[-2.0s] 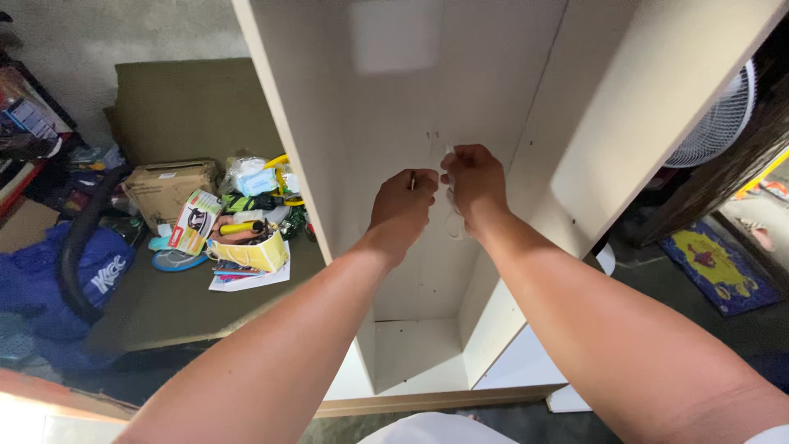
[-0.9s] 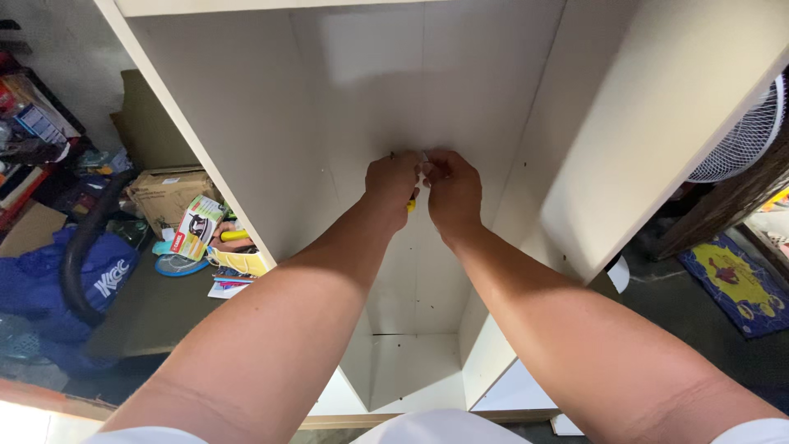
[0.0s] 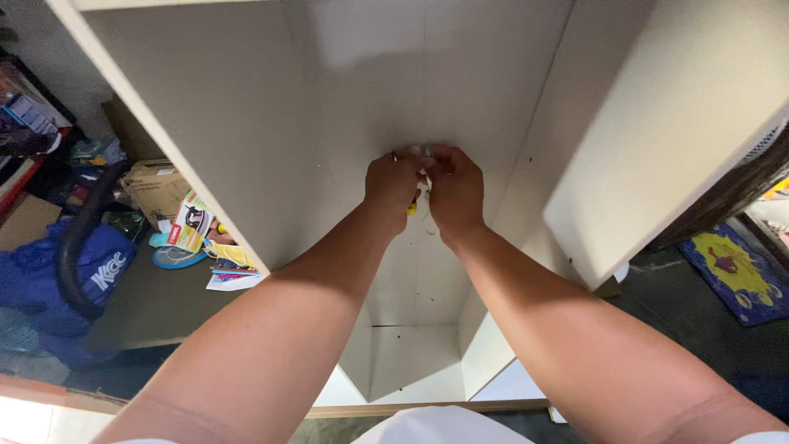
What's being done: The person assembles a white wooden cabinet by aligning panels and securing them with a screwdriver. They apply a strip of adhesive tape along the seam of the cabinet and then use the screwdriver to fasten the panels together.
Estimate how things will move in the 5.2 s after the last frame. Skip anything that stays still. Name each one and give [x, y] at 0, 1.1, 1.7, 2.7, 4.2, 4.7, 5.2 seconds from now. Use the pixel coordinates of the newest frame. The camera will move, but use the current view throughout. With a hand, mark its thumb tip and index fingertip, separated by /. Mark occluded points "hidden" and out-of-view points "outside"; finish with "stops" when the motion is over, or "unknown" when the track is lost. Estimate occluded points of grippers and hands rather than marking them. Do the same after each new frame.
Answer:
tall white cabinet with brown back: [425, 173] [449, 223] [495, 253] [427, 250] [313, 225] [358, 253] [326, 243]
black and yellow screwdriver: [411, 203] [514, 268] [549, 252] [307, 299] [173, 293] [214, 261] [175, 280]
cream plastic handle with metal tip: [428, 210] [600, 374] [638, 368] [538, 331] [487, 313] [497, 320] [491, 330]
left hand: [417, 153]/[424, 161] [562, 268]/[552, 226] [575, 248]/[545, 195] [359, 310]/[344, 278] [219, 250]/[226, 218] [264, 219]/[274, 196] [223, 238]/[231, 217]
right hand: [429, 159]/[422, 152] [619, 257]/[634, 256] [631, 250]/[595, 244] [551, 215]/[527, 220] [464, 205]/[454, 193] [503, 200]/[474, 187] [469, 218]/[454, 193]

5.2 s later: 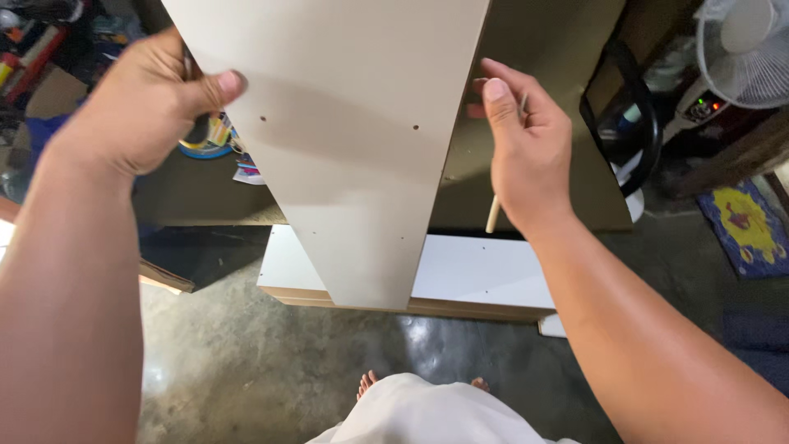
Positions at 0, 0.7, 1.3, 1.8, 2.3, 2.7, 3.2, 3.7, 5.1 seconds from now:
tall white cabinet with brown back: [345, 105] [365, 87] [362, 92] [386, 90] [429, 94] [448, 110] [442, 105] [453, 111] [454, 128]
black and yellow screwdriver: [197, 117] [238, 171] [259, 177] [240, 98] [271, 60] [308, 49] [312, 108] [318, 182] [403, 122]
cream plastic handle with metal tip: [496, 207] [493, 93] [486, 85] [519, 108] [564, 151] [572, 182] [562, 193] [579, 212] [504, 102]
left hand: [245, 81]/[253, 63] [277, 129]/[276, 111] [246, 90]/[246, 88] [243, 17]/[273, 5] outside/[300, 1] outside [312, 1]/outside [301, 88]/[308, 59] [443, 110]/[453, 64]
right hand: [494, 86]/[482, 64] outside/[468, 0] outside outside/[551, 1] [681, 28]/[662, 43] [666, 70]/[664, 54] [635, 65]/[669, 25] [625, 69]/[615, 62] outside

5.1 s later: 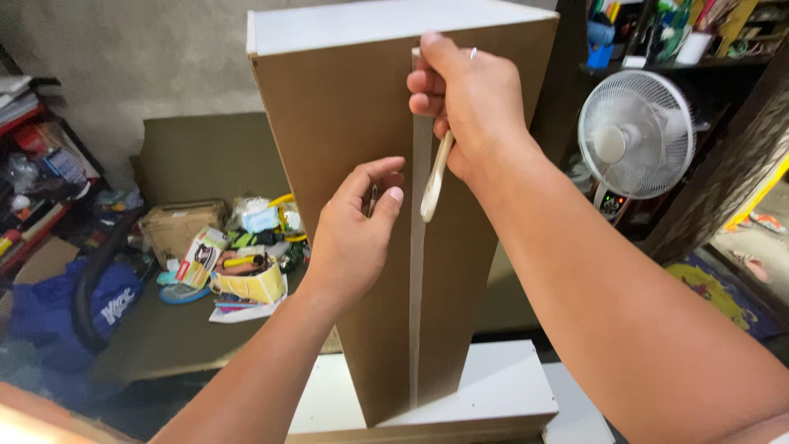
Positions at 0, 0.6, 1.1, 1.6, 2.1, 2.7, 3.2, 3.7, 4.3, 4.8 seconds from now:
tall white cabinet with brown back: [407, 203] [402, 212] [407, 211] [407, 189] [406, 185] [413, 183] [407, 193] [408, 199] [402, 192] [405, 193]
black and yellow screwdriver: [371, 205] [376, 188] [379, 186] [376, 185] [378, 183] [390, 208] [385, 232] [397, 274] [383, 268] [383, 266]
cream plastic handle with metal tip: [435, 183] [442, 188] [443, 211] [447, 265] [459, 316] [479, 385] outside [507, 399] [503, 271] [498, 266]
beige masking tape strip: [420, 154] [421, 160] [424, 166] [429, 144] [433, 176] [432, 245] [477, 415] [466, 303] [481, 216] [484, 208]
left hand: [396, 192]/[398, 165] [399, 175]/[398, 138] [400, 175]/[400, 141] [399, 174]/[399, 140] [400, 175]/[398, 141] [409, 202]/[408, 167] [402, 229]/[396, 197] [413, 271]/[410, 247] [402, 264]/[398, 238] [401, 263]/[396, 237]
right hand: [431, 36]/[422, 63] [429, 54]/[429, 75] [442, 82]/[439, 103] [443, 154]/[442, 174] [445, 224]/[445, 239] [445, 300]/[448, 314] [499, 438]/outside [486, 325]/[485, 318] [492, 193]/[497, 184] [499, 173]/[499, 178]

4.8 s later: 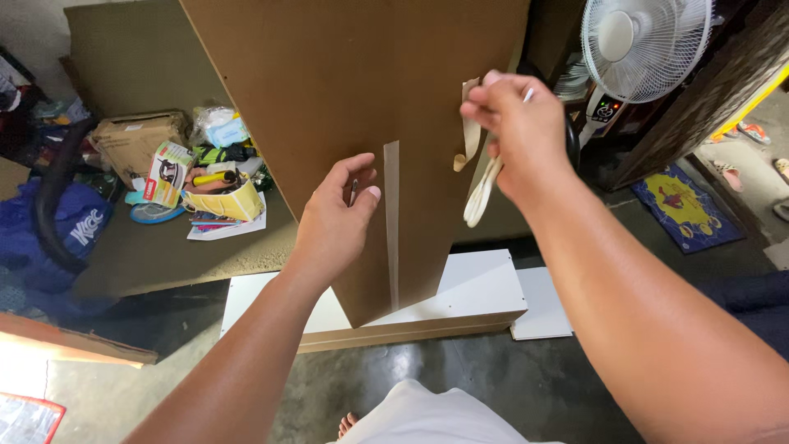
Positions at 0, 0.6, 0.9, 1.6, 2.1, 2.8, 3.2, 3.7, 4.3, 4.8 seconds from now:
black and yellow screwdriver: [353, 195] [353, 186] [356, 185] [368, 181] [370, 180] [368, 180] [366, 178] [365, 179] [364, 181] [369, 189]
cream plastic handle with metal tip: [482, 192] [427, 239] [426, 238] [418, 243] [419, 240] [416, 243] [409, 262] [420, 287] [448, 338] [473, 361]
beige masking tape strip: [392, 228] [392, 232] [393, 232] [395, 229] [396, 229] [397, 228] [402, 206] [406, 191] [411, 226] [418, 249]
left hand: [373, 191]/[367, 160] [370, 180]/[366, 155] [371, 181]/[367, 155] [382, 177]/[379, 149] [384, 180]/[378, 152] [381, 177]/[380, 156] [381, 175]/[381, 152] [380, 176]/[380, 152] [379, 179]/[380, 155] [383, 186]/[384, 162]
right hand: [491, 79]/[491, 86] [380, 143]/[393, 146] [389, 142]/[396, 149] [398, 148]/[403, 155] [400, 144]/[404, 154] [407, 153]/[406, 158] [420, 182]/[419, 187] [424, 219]/[428, 225] [441, 270]/[445, 281] [458, 297]/[460, 306]

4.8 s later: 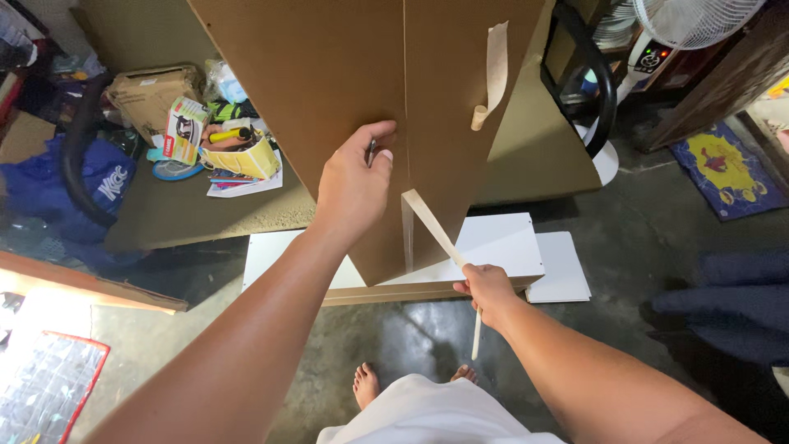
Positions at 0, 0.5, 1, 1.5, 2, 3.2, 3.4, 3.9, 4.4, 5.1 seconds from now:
tall white cabinet with brown back: [382, 74] [373, 84] [385, 102] [385, 102] [385, 102] [392, 113] [392, 118] [383, 123] [374, 121] [381, 142]
black and yellow screwdriver: [371, 154] [374, 179] [408, 228] [397, 211] hidden [402, 212] [402, 213] [401, 211] [401, 223] [410, 329]
cream plastic handle with metal tip: [477, 331] [488, 336] [501, 340] [523, 326] [529, 317] [475, 297] [482, 312] [513, 358] [506, 359] [503, 352]
beige masking tape strip: [427, 217] [431, 222] [439, 218] [438, 228] [412, 227] [422, 225] [424, 234] [435, 261] [434, 261] [414, 262]
left hand: [386, 151]/[388, 124] [394, 169]/[391, 152] [413, 188]/[414, 195] [413, 216]/[406, 210] [404, 247]/[397, 207] [408, 216]/[410, 200] [407, 217]/[410, 199] [403, 217]/[410, 197] [405, 230]/[403, 201] [427, 297]/[423, 283]
right hand: [466, 267]/[468, 276] [478, 273]/[478, 280] [485, 269]/[484, 276] [507, 253]/[507, 262] [516, 245]/[515, 252] [432, 240]/[435, 242] [435, 256]/[439, 258] [461, 301]/[466, 304] [452, 296]/[459, 298] [452, 279]/[454, 284]

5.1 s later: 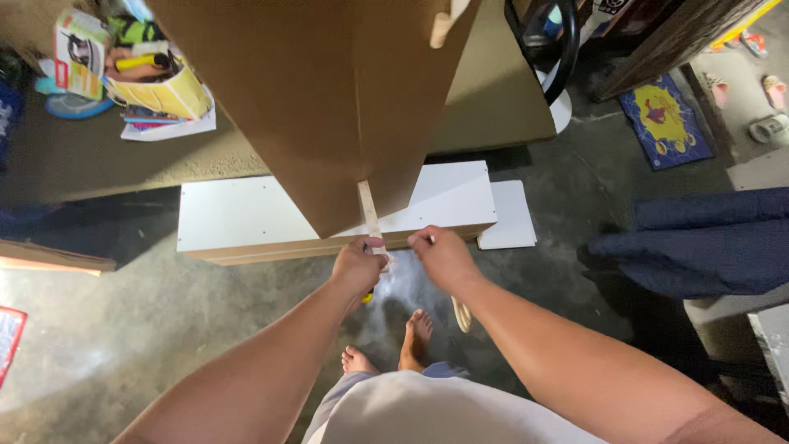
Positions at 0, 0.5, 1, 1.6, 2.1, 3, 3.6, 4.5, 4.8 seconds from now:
black and yellow screwdriver: [367, 291] [362, 278] [358, 268] [332, 204] [332, 203] [346, 224] [352, 222] [360, 241] [355, 252]
cream plastic handle with metal tip: [460, 312] [431, 264] [393, 240] [381, 239] [388, 249] [400, 274] [409, 260] [391, 252] [396, 255]
beige masking tape strip: [371, 222] [376, 239] [372, 236] [362, 226] [364, 220] [366, 233] [379, 226] [363, 233] [364, 238]
left hand: [385, 259]/[380, 244] [402, 298]/[393, 276] [374, 277]/[371, 268] [348, 202]/[345, 190] [346, 203]/[345, 191] [359, 219]/[349, 210] [360, 223]/[349, 212] [367, 244]/[353, 230] [365, 250]/[353, 237]
right hand: [411, 240]/[413, 245] [382, 207]/[385, 212] [361, 197]/[362, 195] [357, 203]/[357, 196] [364, 215]/[361, 202] [370, 242]/[368, 240] [396, 216]/[393, 222] [362, 218]/[366, 211] [367, 223]/[368, 210]

